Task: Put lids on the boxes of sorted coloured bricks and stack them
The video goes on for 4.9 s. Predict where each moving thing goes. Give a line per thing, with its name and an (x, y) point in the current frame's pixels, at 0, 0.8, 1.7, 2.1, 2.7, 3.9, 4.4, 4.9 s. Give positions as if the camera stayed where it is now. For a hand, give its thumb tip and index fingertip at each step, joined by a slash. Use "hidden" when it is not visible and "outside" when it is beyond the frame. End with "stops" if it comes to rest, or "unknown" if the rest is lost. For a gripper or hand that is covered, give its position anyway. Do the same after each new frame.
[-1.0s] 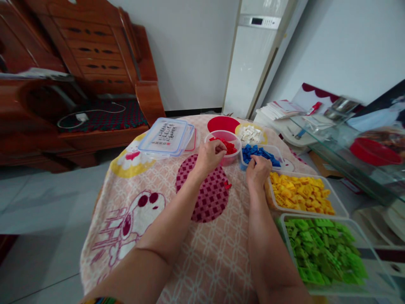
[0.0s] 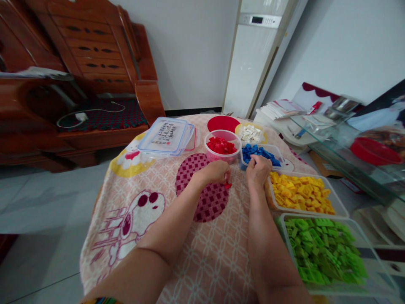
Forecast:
left hand: (222, 179)/(227, 183) (232, 163)/(235, 164) (230, 167)/(233, 169) (232, 184)/(229, 184) (233, 168)/(235, 170) (227, 182)/(227, 182) (226, 184)/(228, 184) (229, 172)/(234, 174)

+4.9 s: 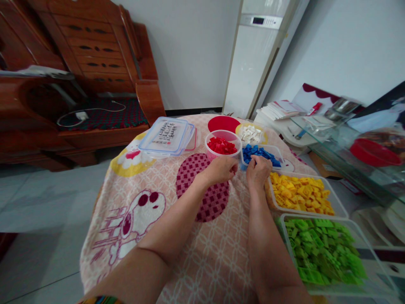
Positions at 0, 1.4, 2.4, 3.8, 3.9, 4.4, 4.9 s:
clear box of green bricks: (326, 253) (326, 253) (326, 253) (326, 253) (326, 253) (332, 256) (312, 248)
left hand: (229, 172)/(235, 174) (212, 146)/(209, 137) (215, 148)/(212, 145) (198, 158)/(197, 157) (186, 155)/(185, 158) (158, 154)/(158, 155) (160, 156)/(159, 156)
right hand: (254, 161)/(248, 158) (253, 161)/(248, 158) (241, 159)/(242, 150) (240, 170)/(242, 156) (239, 175)/(239, 161) (275, 237)/(274, 217) (274, 254)/(264, 238)

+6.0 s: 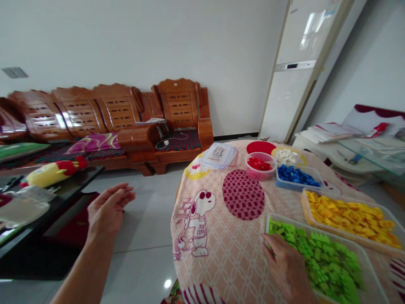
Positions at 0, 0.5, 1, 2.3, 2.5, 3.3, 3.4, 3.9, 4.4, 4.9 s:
clear box of green bricks: (320, 260) (302, 258) (287, 258) (263, 264) stops
clear blue-rimmed lid with calligraphy: (217, 154) (217, 154) (217, 154) (271, 214) (267, 224) (263, 224) (263, 224) (264, 225) stops
left hand: (129, 189)/(128, 186) (194, 166)/(193, 168) unknown
right hand: (266, 242)/(260, 241) (259, 248)/(250, 246) (274, 258)/(268, 244) (330, 259)/(315, 251) (324, 264)/(318, 262) (322, 262)/(319, 250) (321, 262)/(316, 246) (320, 266)/(319, 258) (318, 263)/(317, 258) (317, 263)/(313, 247)

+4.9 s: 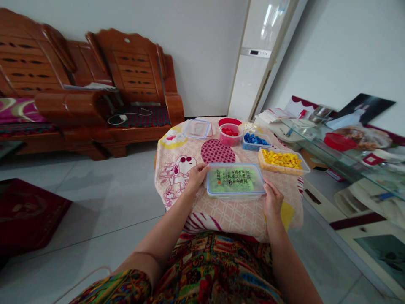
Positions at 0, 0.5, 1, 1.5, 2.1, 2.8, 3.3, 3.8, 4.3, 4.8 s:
left hand: (211, 166)/(209, 170) (209, 166)/(211, 161) (232, 169)/(234, 164) (234, 168)/(234, 163) (236, 166)/(235, 166) (239, 169)/(239, 164) (246, 179)/(238, 166) (242, 176)/(238, 165) (240, 175)/(239, 165) (206, 162)/(202, 165)
right hand: (265, 185)/(263, 179) (260, 184)/(261, 176) (260, 184)/(261, 176) (251, 191)/(252, 180) (249, 195)/(250, 182) (250, 195)/(250, 184) (248, 194)/(249, 183) (228, 194)/(236, 177) (226, 193)/(233, 178) (264, 181)/(261, 185)

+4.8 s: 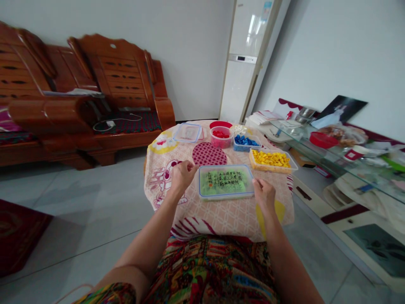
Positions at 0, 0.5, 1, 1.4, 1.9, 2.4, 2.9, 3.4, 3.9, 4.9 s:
clear box of green bricks: (226, 186) (225, 186) (225, 186) (225, 185) (255, 188) (265, 186) (267, 186) (267, 186) (270, 186) (272, 167)
clear box of yellow bricks: (272, 160) (272, 160) (272, 160) (272, 160) (272, 160) (272, 160) (272, 159) (250, 159) (227, 159) (224, 161)
clear blue-rimmed lid with calligraphy: (226, 181) (226, 180) (226, 181) (225, 181) (255, 185) (265, 183) (267, 183) (267, 183) (270, 183) (273, 162)
left hand: (197, 165)/(193, 169) (201, 177)/(196, 186) (203, 178)/(198, 191) (202, 177)/(197, 191) (232, 182)/(226, 191) (243, 183)/(236, 189) (241, 183)/(240, 190) (239, 182)/(239, 190) (231, 181)/(235, 181) (206, 169)/(208, 163)
right hand: (255, 181)/(253, 185) (252, 177)/(250, 184) (251, 177)/(249, 184) (253, 179)/(250, 188) (283, 185)/(279, 192) unknown

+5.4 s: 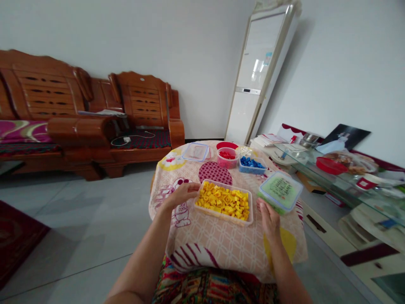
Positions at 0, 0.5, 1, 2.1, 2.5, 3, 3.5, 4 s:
clear blue-rimmed lid with calligraphy: (196, 151) (195, 150) (189, 145) (224, 196) (223, 196) (226, 199) stops
left hand: (199, 198)/(205, 191) (193, 171)/(196, 168) (190, 151)/(195, 148) (200, 181)/(199, 181) (202, 184)/(201, 179) (203, 187)/(202, 181) (205, 185)/(205, 181) (205, 184)/(203, 178)

